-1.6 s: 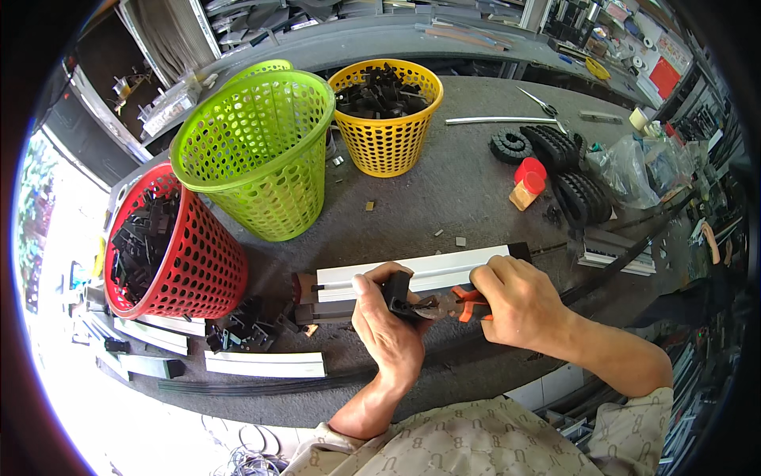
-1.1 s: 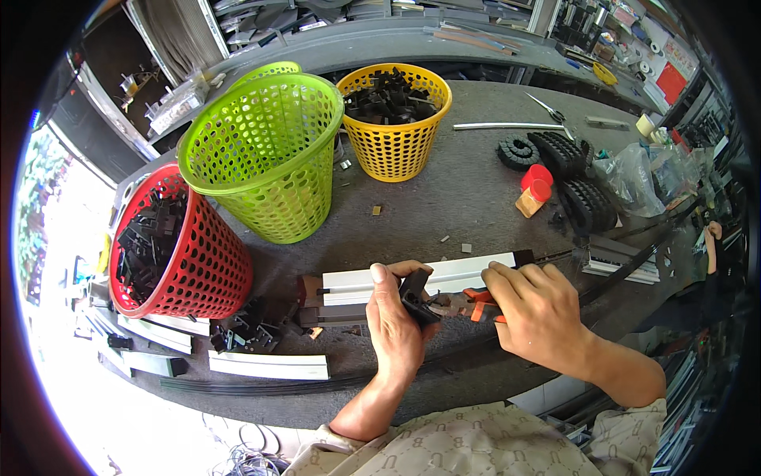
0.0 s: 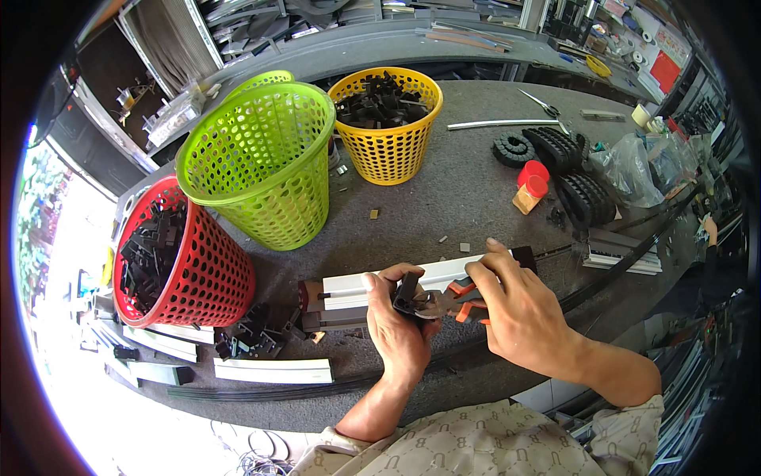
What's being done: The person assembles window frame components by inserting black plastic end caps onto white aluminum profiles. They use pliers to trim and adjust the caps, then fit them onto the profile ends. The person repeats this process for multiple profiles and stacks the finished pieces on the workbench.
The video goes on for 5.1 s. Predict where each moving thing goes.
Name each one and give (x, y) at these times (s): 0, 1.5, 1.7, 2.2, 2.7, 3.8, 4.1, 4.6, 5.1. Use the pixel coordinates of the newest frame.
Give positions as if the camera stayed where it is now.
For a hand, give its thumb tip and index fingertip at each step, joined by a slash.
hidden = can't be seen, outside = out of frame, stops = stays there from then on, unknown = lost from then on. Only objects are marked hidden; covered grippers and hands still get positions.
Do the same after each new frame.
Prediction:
orange-handled pliers: (457, 302) (460, 298) (461, 298) (452, 304) (452, 301) (475, 300) (513, 290) (481, 321) (487, 338)
black plastic end cap: (408, 297) (403, 293) (403, 293) (397, 295) (398, 294) (425, 315) (421, 335) (413, 331) (405, 318)
left hand: (358, 276)/(417, 271) (355, 276)/(406, 266) (356, 271)/(407, 268) (350, 277)/(401, 269) (352, 281)/(401, 271) (412, 273)/(452, 302) (407, 288)/(453, 329) (381, 288)/(440, 298) (378, 279)/(432, 281)
right hand: (491, 302)/(479, 268) (492, 299)/(480, 274) (496, 293)/(480, 264) (477, 304)/(470, 276) (476, 295)/(475, 281) (494, 287)/(502, 278) (523, 289)/(531, 275) (479, 342)/(489, 307) (473, 375)/(466, 354)

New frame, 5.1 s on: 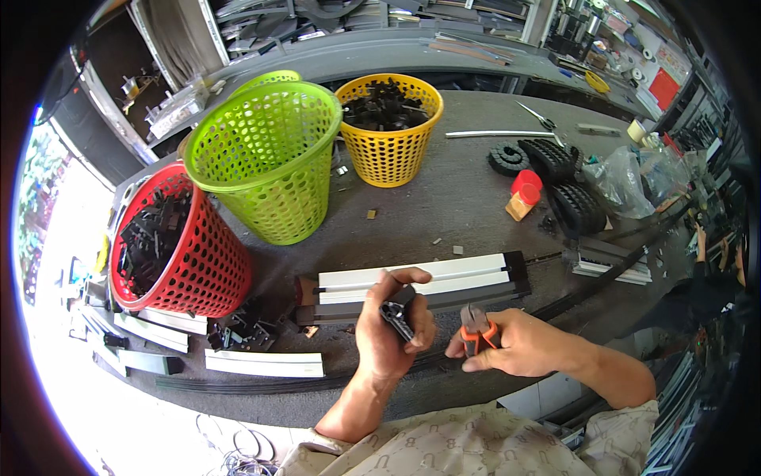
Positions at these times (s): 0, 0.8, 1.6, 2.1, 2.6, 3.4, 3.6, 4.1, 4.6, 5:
orange-handled pliers: (478, 334) (455, 315) (448, 324) (442, 346) (474, 208) (455, 224) stops
black plastic end cap: (400, 312) (401, 302) (398, 302) (402, 322) (421, 289) (407, 406) (420, 370) (364, 397) (323, 393) (312, 392)
white aluminum profile: (264, 364) (264, 364) (264, 364) (264, 364) (264, 364) (264, 364) (264, 361) (297, 382) (301, 379) (293, 377)
left hand: (374, 273)/(427, 276) (369, 274)/(410, 271) (362, 279)/(403, 277) (374, 274)/(422, 295) (435, 296)/(433, 274) (362, 422)/(361, 395) (308, 380)/(297, 345) (322, 409)/(321, 365) (331, 409)/(320, 354) (329, 412)/(317, 353)
right hand: (464, 371)/(457, 351) (480, 326)/(459, 281) (461, 335)/(462, 313) (430, 371)/(444, 375) (466, 223)/(476, 211) (397, 418)/(395, 391) (403, 387)/(411, 351) (362, 414)/(365, 374) (342, 413)/(313, 368) (333, 411)/(296, 365)

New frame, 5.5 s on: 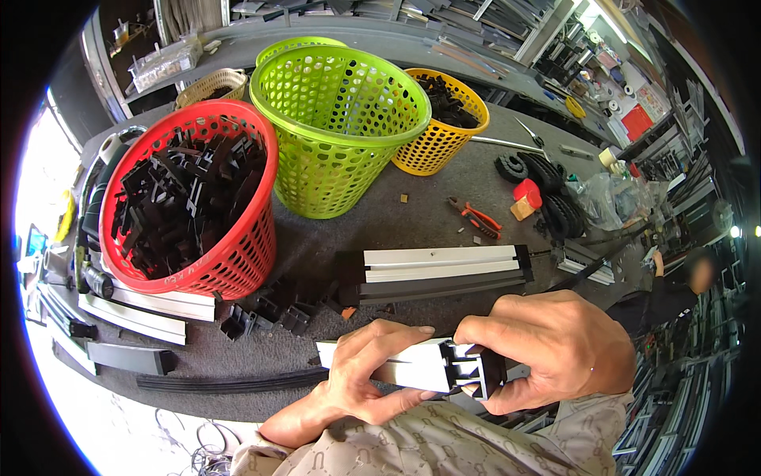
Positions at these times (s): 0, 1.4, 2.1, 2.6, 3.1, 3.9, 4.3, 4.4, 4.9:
black plastic end cap: (474, 368) (452, 374) (430, 378) (413, 381) (422, 384) (431, 372) stops
white aluminum profile: (392, 362) (378, 364) (376, 368) (375, 370) (375, 372) (344, 379) (347, 376) stops
left hand: (432, 392)/(425, 334) (425, 399)/(411, 331) (406, 399)/(372, 325) (423, 391)/(412, 328) (419, 397)/(403, 333) (424, 393)/(406, 333) (418, 401)/(402, 337) stops
right hand: (486, 390)/(467, 333) (469, 403)/(448, 341) (472, 440)/(496, 398) (454, 431)/(487, 368) (472, 406)/(493, 359) (475, 398)/(449, 343) (476, 393)/(438, 337) stops

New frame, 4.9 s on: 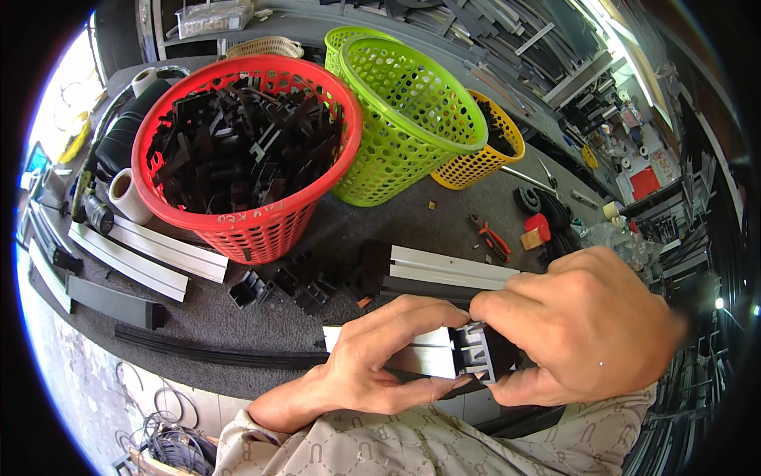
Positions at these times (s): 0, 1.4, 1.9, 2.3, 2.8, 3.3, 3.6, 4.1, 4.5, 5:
black plastic end cap: (480, 352) (556, 377) (533, 381) (521, 368) (520, 358) (517, 353) (512, 354) (514, 362) (549, 351) (563, 326)
white aluminum profile: (400, 351) (400, 306) (391, 288) (395, 281) (395, 276) (390, 274) (388, 275) (387, 283) (410, 291) (478, 330)
left hand: (449, 384)/(458, 317) (379, 184)/(387, 187) (374, 173)/(381, 180) (363, 170)/(371, 176) (359, 172)/(366, 181) (355, 175)/(364, 184) (354, 177)/(362, 186) (355, 177)/(363, 184) (360, 224)/(377, 221) (400, 316)/(429, 334)
right hand: (514, 375)/(499, 319) (532, 389)/(556, 354) (516, 389)/(546, 358) (503, 377)/(531, 349) (504, 368)/(524, 342) (501, 365)/(519, 342) (497, 366)/(516, 343) (499, 373)/(522, 343) (529, 365)/(551, 335) (554, 357)/(559, 319)

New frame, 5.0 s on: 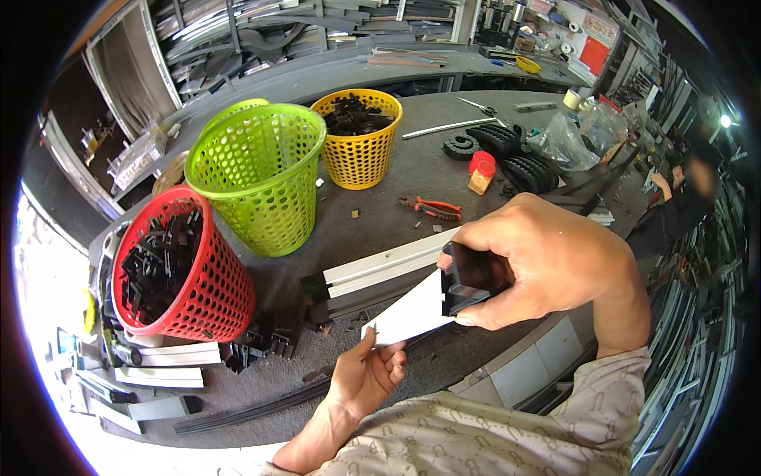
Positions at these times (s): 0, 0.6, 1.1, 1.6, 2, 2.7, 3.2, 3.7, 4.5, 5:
orange-handled pliers: (430, 207) (430, 207) (430, 207) (430, 207) (430, 207) (475, 141) (463, 240) (426, 271) (625, 84) (672, 53)
black plastic end cap: (468, 278) (428, 299) (390, 299) (359, 280) (347, 279) (347, 267) (365, 272) (357, 282) (365, 288) (407, 293)
white aluminum profile: (408, 315) (368, 326) (358, 319) (354, 323) (351, 326) (346, 322) (359, 325) (351, 323) (353, 325) (393, 324)
left hand: (360, 328)/(391, 333) (389, 352)/(358, 283) (381, 349)/(370, 255) (336, 312)/(340, 239) (321, 309)/(336, 235) (323, 299)/(336, 233) (339, 299)/(350, 233) (316, 315)/(343, 229) (252, 304)/(323, 211) (367, 255)/(393, 246)
right hand: (472, 319)/(461, 272) (443, 335)/(442, 296) (420, 344)/(443, 304) (381, 335)/(361, 250) (456, 169)/(463, 150) (476, 189)/(479, 180) (481, 275)/(484, 227) (477, 291)/(471, 246) (468, 207)/(488, 188) (607, 125)/(623, 100)

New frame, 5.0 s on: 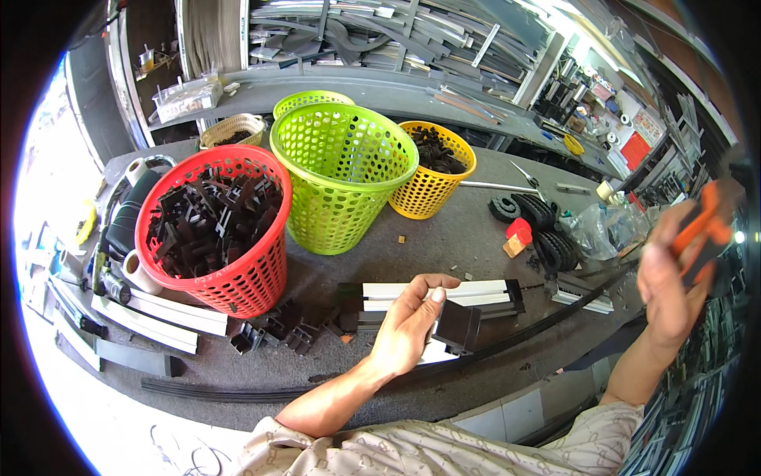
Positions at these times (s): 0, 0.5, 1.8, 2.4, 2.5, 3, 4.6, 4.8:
orange-handled pliers: (708, 224) (480, 329) (548, 324) (523, 330) (517, 332) (487, 293) hidden hidden
black plastic end cap: (457, 326) (440, 316) (493, 329) (477, 346) (471, 352) (390, 281) (173, 357) (173, 343)
white aluminum profile: (435, 350) (425, 345) (395, 340) (380, 378) (384, 394) (356, 375) (254, 370) (267, 364)
black plastic end cap: hidden hidden hidden hidden hidden hidden (385, 382) (408, 381)
left hand: (436, 284)/(453, 282) (435, 283)/(447, 276) (446, 295)/(435, 275) (353, 410)/(343, 371) (346, 431)/(338, 394) (342, 439)/(349, 400) (253, 403)/(257, 331) (290, 404)/(276, 321)
right hand: (657, 247)/(669, 232) (534, 305)/(554, 296) (481, 356)/(515, 325) (463, 370)/(488, 340) (459, 375)/(482, 343) (447, 325)/(460, 317) (407, 414)/(402, 399) (412, 402)/(398, 368)

